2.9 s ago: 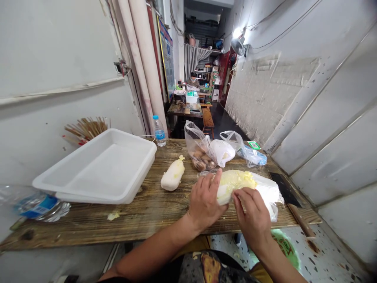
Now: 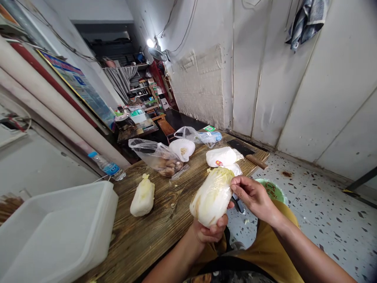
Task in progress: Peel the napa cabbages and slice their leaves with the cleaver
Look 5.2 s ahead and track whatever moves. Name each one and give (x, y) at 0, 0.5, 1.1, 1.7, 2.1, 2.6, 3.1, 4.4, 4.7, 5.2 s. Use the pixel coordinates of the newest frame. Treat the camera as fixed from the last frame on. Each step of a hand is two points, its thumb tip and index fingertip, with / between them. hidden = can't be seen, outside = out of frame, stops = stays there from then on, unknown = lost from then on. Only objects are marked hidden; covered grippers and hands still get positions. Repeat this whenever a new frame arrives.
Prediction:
pale yellow napa cabbage: (213, 197) (207, 190) (219, 176) (233, 172) (232, 168) (232, 170) (231, 171) (224, 169) (222, 169) (221, 166)
left hand: (211, 198)/(230, 207) (207, 192)/(224, 198) (219, 185)/(204, 168) (223, 175)/(224, 168) (228, 175)/(223, 166) (224, 172)/(223, 169) (222, 172)/(225, 171) (233, 189)/(215, 163) (226, 186)/(208, 160) (226, 185)/(206, 158)
right hand: (233, 186)/(231, 191) (219, 176)/(222, 181) (218, 182)/(218, 173) (240, 167)/(228, 169) (235, 170)/(232, 161) (236, 171)/(233, 164) unknown

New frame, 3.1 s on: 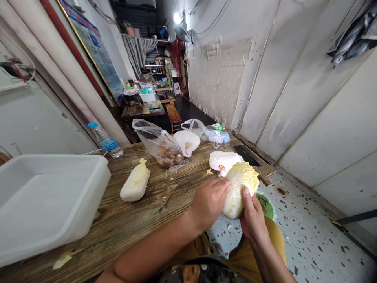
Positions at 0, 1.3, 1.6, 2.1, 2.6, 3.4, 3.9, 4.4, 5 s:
pale yellow napa cabbage: (240, 188) (231, 181) (229, 180) (229, 177) (228, 175) (220, 175) (203, 175) (190, 177) (199, 187)
cleaver with wooden handle: (248, 157) (248, 157) (248, 157) (248, 157) (248, 157) (248, 157) (248, 157) (248, 159) (228, 175)
left hand: (231, 187)/(233, 185) (237, 206)/(221, 171) (229, 199)/(216, 166) (229, 199)/(214, 163) (229, 191)/(212, 162) (217, 189)/(206, 169) (207, 187)/(193, 168) (195, 183)/(181, 173) (196, 180)/(195, 182)

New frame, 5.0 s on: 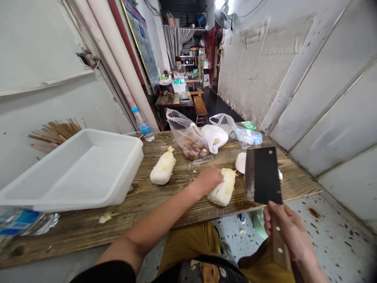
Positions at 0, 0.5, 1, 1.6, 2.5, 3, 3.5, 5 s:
cleaver with wooden handle: (266, 187) (264, 205) (258, 207) (258, 212) (251, 193) (249, 179) (300, 175) (285, 170)
left hand: (221, 180)/(219, 182) (231, 184)/(231, 189) unknown
right hand: (268, 201)/(269, 215) (262, 218)/(263, 234) (255, 222)/(253, 233) (256, 225)/(254, 235) (247, 199)/(250, 209) (247, 190)/(249, 197) (293, 194)/(292, 191) (209, 193)/(224, 177)

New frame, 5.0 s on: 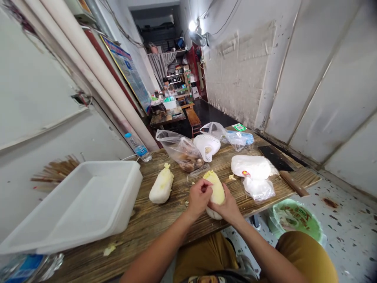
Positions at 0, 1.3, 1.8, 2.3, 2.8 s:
pale yellow napa cabbage: (215, 193) (215, 197) (181, 180) stops
clear plastic film: (207, 186) hidden (175, 207) (212, 212) hidden
right hand: (207, 202)/(222, 183) (212, 203)/(216, 183) (174, 183)/(183, 172) (211, 224)/(203, 212) (338, 214)/(331, 207)

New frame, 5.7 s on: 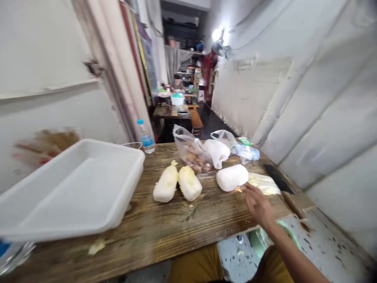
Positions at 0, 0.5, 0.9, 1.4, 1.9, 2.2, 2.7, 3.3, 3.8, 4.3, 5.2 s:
napa cabbage in white paper: (232, 177) (232, 178) (230, 184) (225, 213) (218, 215) (213, 215) (222, 215) (227, 219) (227, 226) (225, 219) (228, 198)
white paper wrapper: hidden hidden hidden hidden hidden hidden hidden (232, 213) (230, 216) (224, 215) (227, 191)
right hand: (246, 197)/(244, 192) (239, 170)/(240, 171) (234, 181)/(244, 177) (229, 234)/(239, 212) (236, 229)/(232, 218) (229, 221)/(221, 213) (235, 215)/(232, 207) (248, 193)/(243, 195) (238, 203)/(232, 199) (239, 229)/(241, 217) (240, 197)/(233, 190)

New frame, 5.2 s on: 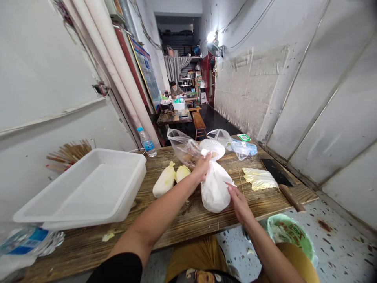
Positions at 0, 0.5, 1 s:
napa cabbage in white paper: (216, 190) (188, 186) (188, 186)
white paper wrapper: (216, 184) (211, 182) (201, 189)
left hand: (212, 153)/(211, 158) (187, 143)/(188, 151) (190, 154)/(187, 162)
right hand: (226, 188)/(223, 184) (239, 212)/(238, 212) (210, 193)/(202, 187)

